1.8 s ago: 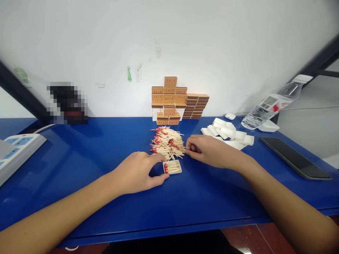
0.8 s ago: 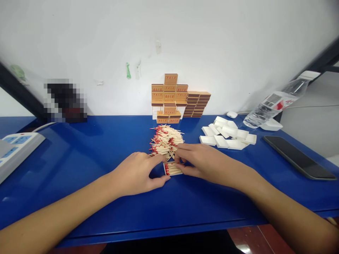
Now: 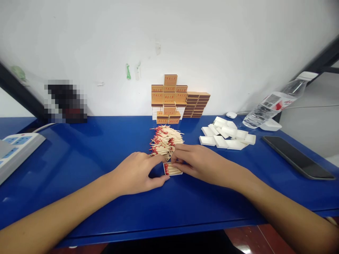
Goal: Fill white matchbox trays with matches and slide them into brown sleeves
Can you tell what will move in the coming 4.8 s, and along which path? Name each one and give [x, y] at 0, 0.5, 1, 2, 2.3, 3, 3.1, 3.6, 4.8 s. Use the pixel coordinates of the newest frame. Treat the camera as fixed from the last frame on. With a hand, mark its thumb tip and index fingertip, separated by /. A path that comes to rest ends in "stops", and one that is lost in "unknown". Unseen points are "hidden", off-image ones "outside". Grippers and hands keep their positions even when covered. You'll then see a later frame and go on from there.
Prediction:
right hand: [175, 164]/[177, 167] [174, 167]/[176, 170] [183, 151]/[186, 155] [188, 154]/[190, 155] [178, 166]/[182, 167] [177, 163]/[176, 167] stops

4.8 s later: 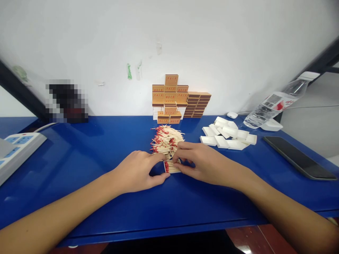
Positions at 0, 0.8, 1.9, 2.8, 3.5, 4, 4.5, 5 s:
right hand: [177, 164]/[176, 168] [186, 145]/[189, 148] [181, 152]/[186, 155] [176, 161]/[181, 164] [175, 161]/[179, 165] [176, 161]/[175, 163] [179, 166]/[181, 170] [178, 158]/[178, 160]

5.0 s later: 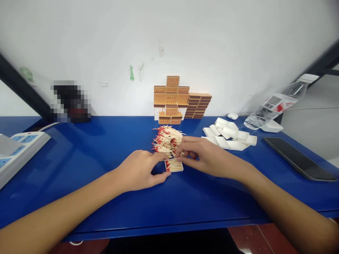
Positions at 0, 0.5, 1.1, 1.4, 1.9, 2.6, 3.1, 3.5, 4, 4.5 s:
white matchbox tray: [174, 166] [174, 168] [172, 168] [174, 167] [174, 167] [174, 167] [174, 167] [174, 166] [174, 165] [171, 154]
left hand: [168, 172]/[168, 159] [168, 174]/[167, 162] [168, 174]/[167, 164] [168, 173]/[168, 160] [167, 173]/[167, 160] [167, 173]/[168, 160] [167, 173]/[168, 160] [167, 173]/[168, 160] [167, 173]/[167, 162] [164, 161]/[163, 150]
right hand: [179, 157]/[179, 160] [175, 166]/[177, 168] [172, 167]/[175, 169] [179, 162]/[181, 165] [178, 164]/[181, 167] [180, 165]/[183, 168] [179, 165]/[181, 167] [183, 157]/[183, 160] [227, 113]/[230, 116] [209, 90]/[211, 93]

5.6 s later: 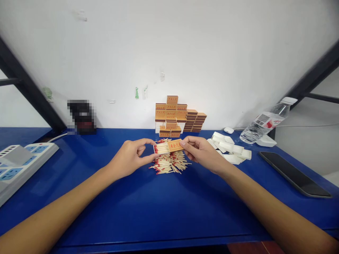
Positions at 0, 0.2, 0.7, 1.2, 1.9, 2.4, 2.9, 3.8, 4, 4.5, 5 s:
brown matchbox sleeve: [176, 145] [176, 145] [176, 145] [166, 150] [166, 154] [143, 132] [149, 128] stops
white matchbox tray: [212, 143] [212, 143] [212, 143] [212, 143] [212, 143] [212, 143] [212, 143] [212, 143] [212, 143] [212, 143] [209, 156]
left hand: [156, 154]/[155, 147] [156, 153]/[155, 146] [155, 154]/[155, 146] [160, 156]/[159, 146] [163, 163]/[160, 153] [142, 136]/[140, 133] [148, 131]/[144, 130] [139, 145]/[148, 138] [140, 147]/[155, 140] stops
right hand: [179, 142]/[185, 151] [179, 141]/[186, 151] [180, 142]/[187, 152] [174, 148]/[173, 145] [174, 149]/[167, 145] [177, 147]/[175, 145] [181, 143]/[180, 149] [199, 143]/[199, 145] [194, 144]/[194, 147] [204, 139]/[204, 142] [206, 156]/[204, 153]

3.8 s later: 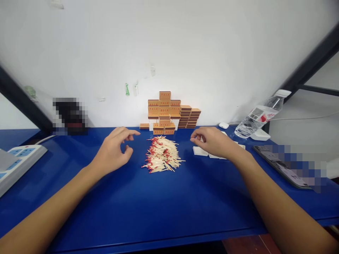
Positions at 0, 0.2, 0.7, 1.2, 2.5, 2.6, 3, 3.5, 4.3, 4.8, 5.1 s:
white matchbox tray: [200, 151] [200, 151] [200, 151] [200, 153] [157, 179] [156, 180] [159, 184] [159, 184] [161, 179] stops
small bunch of matches: hidden hidden hidden hidden hidden hidden hidden hidden hidden [166, 161] [161, 176]
left hand: [129, 144]/[140, 137] [131, 147]/[146, 139] [132, 147]/[145, 143] [133, 147]/[146, 142] [133, 146]/[147, 141] [132, 146]/[147, 141] [138, 147]/[147, 143] [155, 200]/[149, 182] [152, 187]/[154, 179] [153, 185]/[156, 175] [154, 184]/[154, 176]
right hand: [192, 140]/[193, 142] [188, 142]/[188, 144] [197, 136]/[198, 138] [200, 153]/[198, 149] [163, 181]/[161, 180] [163, 185]/[164, 185] [161, 170]/[160, 171] [156, 166]/[159, 164] [165, 161]/[167, 163] [170, 163]/[173, 166] [166, 177]/[166, 178]

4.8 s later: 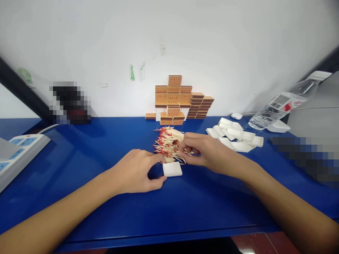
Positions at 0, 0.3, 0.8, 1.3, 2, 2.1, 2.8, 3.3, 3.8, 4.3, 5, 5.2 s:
white matchbox tray: [172, 169] [172, 169] [171, 170] [172, 173] [172, 171] [171, 171] [174, 178] [174, 176] [173, 177] [172, 177] [170, 186] [170, 182]
small bunch of matches: [177, 152] [171, 168] [171, 171] [172, 173] [174, 181] stops
left hand: [163, 176]/[165, 166] [164, 176]/[163, 167] [163, 177]/[163, 169] [163, 179]/[163, 171] [163, 178]/[162, 169] [163, 178]/[162, 170] [164, 187]/[162, 177] [164, 185]/[162, 176] [164, 185]/[162, 177] [163, 184]/[161, 176] [159, 193]/[156, 185] [159, 190]/[157, 183]
right hand: [182, 154]/[185, 157] [177, 169]/[177, 170] [179, 170]/[183, 175] [180, 174]/[177, 179] [178, 175]/[173, 177] [180, 174]/[177, 179] [187, 165]/[190, 167] [184, 166]/[187, 167] [182, 163]/[171, 162] [173, 173]/[175, 174] [175, 169]/[177, 170] [176, 166]/[180, 170]

